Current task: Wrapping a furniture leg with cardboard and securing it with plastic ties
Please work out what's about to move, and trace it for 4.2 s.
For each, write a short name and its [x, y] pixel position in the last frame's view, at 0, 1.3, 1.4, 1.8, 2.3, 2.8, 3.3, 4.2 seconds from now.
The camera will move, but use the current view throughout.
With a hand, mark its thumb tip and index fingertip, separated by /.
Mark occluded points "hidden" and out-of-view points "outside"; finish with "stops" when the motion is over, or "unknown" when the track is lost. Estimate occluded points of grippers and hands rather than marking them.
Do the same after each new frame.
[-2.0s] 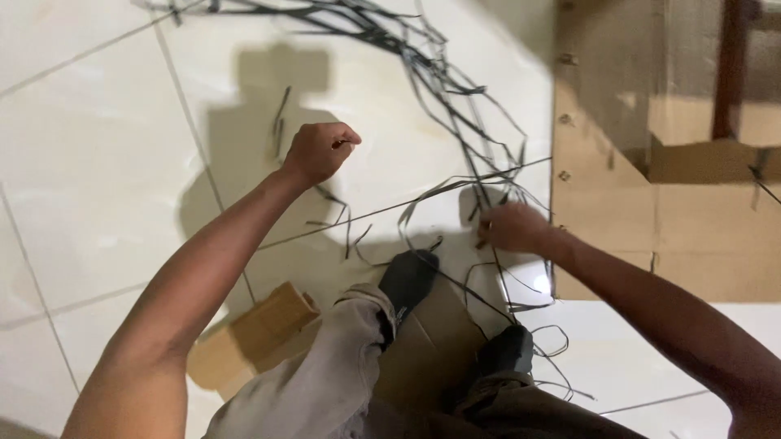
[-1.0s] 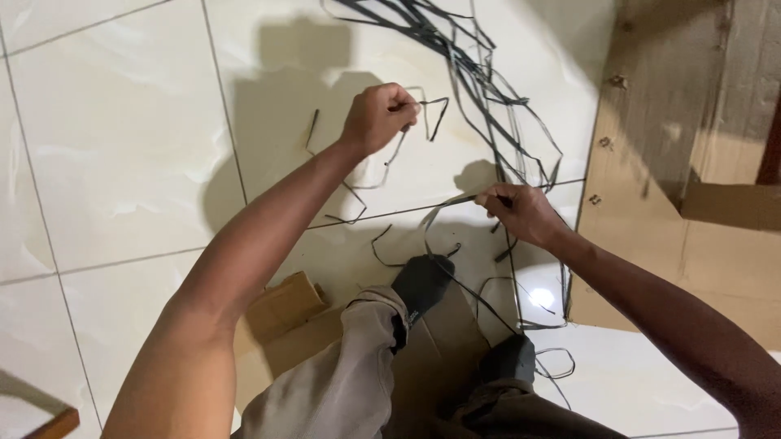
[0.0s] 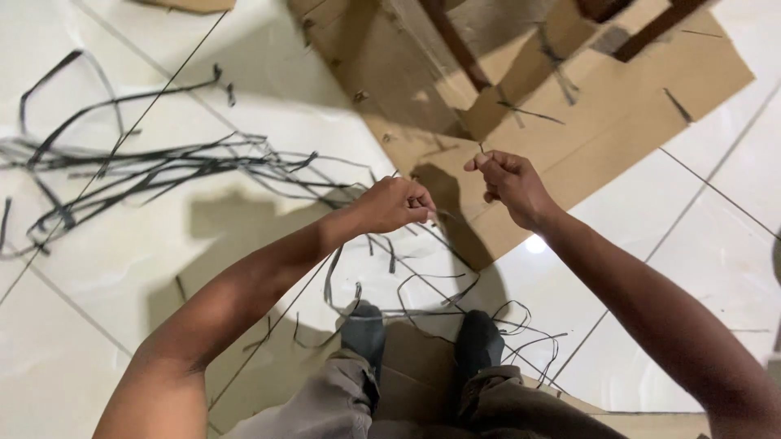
short black plastic tie: [442, 210] [495, 156] [495, 157] [496, 157] [475, 127] [481, 132] [473, 146] [469, 145]
left hand: [425, 211]/[428, 212] [459, 130]/[456, 110] [452, 103]/[459, 85] [458, 122]/[455, 127] [435, 130]/[429, 132] [447, 159]/[450, 159] [462, 159]/[464, 157] [456, 173]/[463, 164]
right hand: [479, 158]/[471, 171] [493, 116]/[488, 120] [495, 113]/[491, 117] [497, 110]/[493, 118] [504, 127]/[501, 134] [506, 153]/[499, 154] [472, 176]/[469, 174] [471, 151]/[474, 150]

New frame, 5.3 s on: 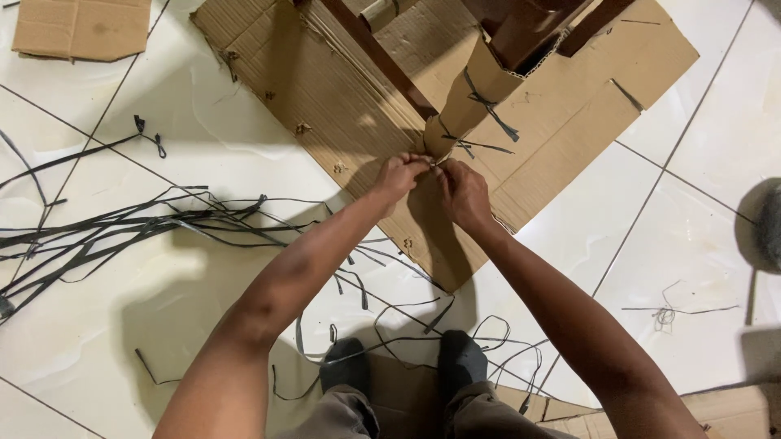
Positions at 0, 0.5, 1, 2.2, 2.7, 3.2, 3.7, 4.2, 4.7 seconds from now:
left hand: [429, 163]/[429, 163] [442, 170]/[442, 169] [425, 174]/[414, 182] [409, 136]/[420, 142] [404, 125]/[410, 134] [417, 142]/[418, 144] [429, 159]/[430, 164] [442, 173]/[437, 172] [444, 182]/[442, 179]
right hand: [435, 171]/[438, 175] [440, 173]/[443, 179] [440, 177]/[441, 177] [455, 157]/[460, 165] [465, 161]/[469, 162] [467, 166]/[471, 169] [467, 181]/[465, 183] [447, 199]/[442, 198] [441, 202]/[439, 203]

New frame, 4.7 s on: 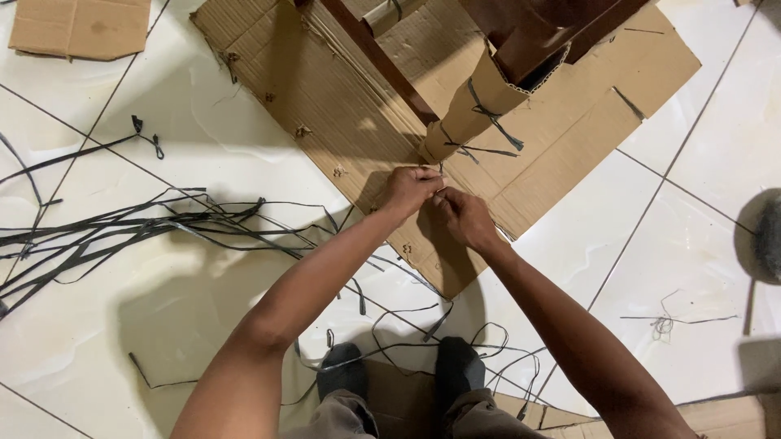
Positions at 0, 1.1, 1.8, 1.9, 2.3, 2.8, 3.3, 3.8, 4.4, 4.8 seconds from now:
left hand: [442, 183]/[441, 180] [424, 193]/[439, 187] [410, 172]/[411, 179] [424, 173]/[420, 179] [432, 174]/[426, 178] [433, 170]/[427, 180] [427, 173]/[424, 176] [430, 178]/[429, 172] [422, 170]/[417, 176] [415, 153]/[417, 155]
right hand: [439, 203]/[437, 204] [444, 186]/[439, 179] [440, 187]/[440, 182] [439, 186]/[439, 184] [439, 183]/[440, 182] [444, 182]/[441, 176] [440, 185]/[437, 180] [438, 182]/[437, 178] [443, 180]/[441, 177] [460, 174]/[461, 171]

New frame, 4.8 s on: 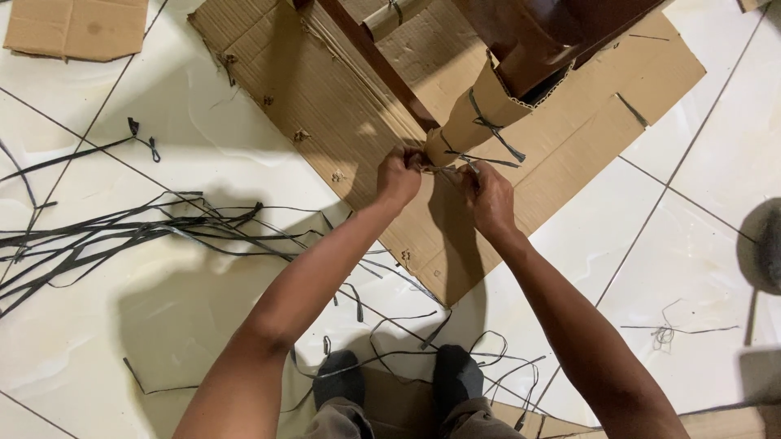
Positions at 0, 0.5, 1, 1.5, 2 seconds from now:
left hand: [418, 156]/[419, 157] [422, 159]/[421, 157] [423, 152]/[422, 149] [360, 83]/[359, 76] outside
right hand: [463, 178]/[464, 174] [460, 185]/[462, 181] [461, 193]/[462, 189] [543, 121]/[552, 100] unknown

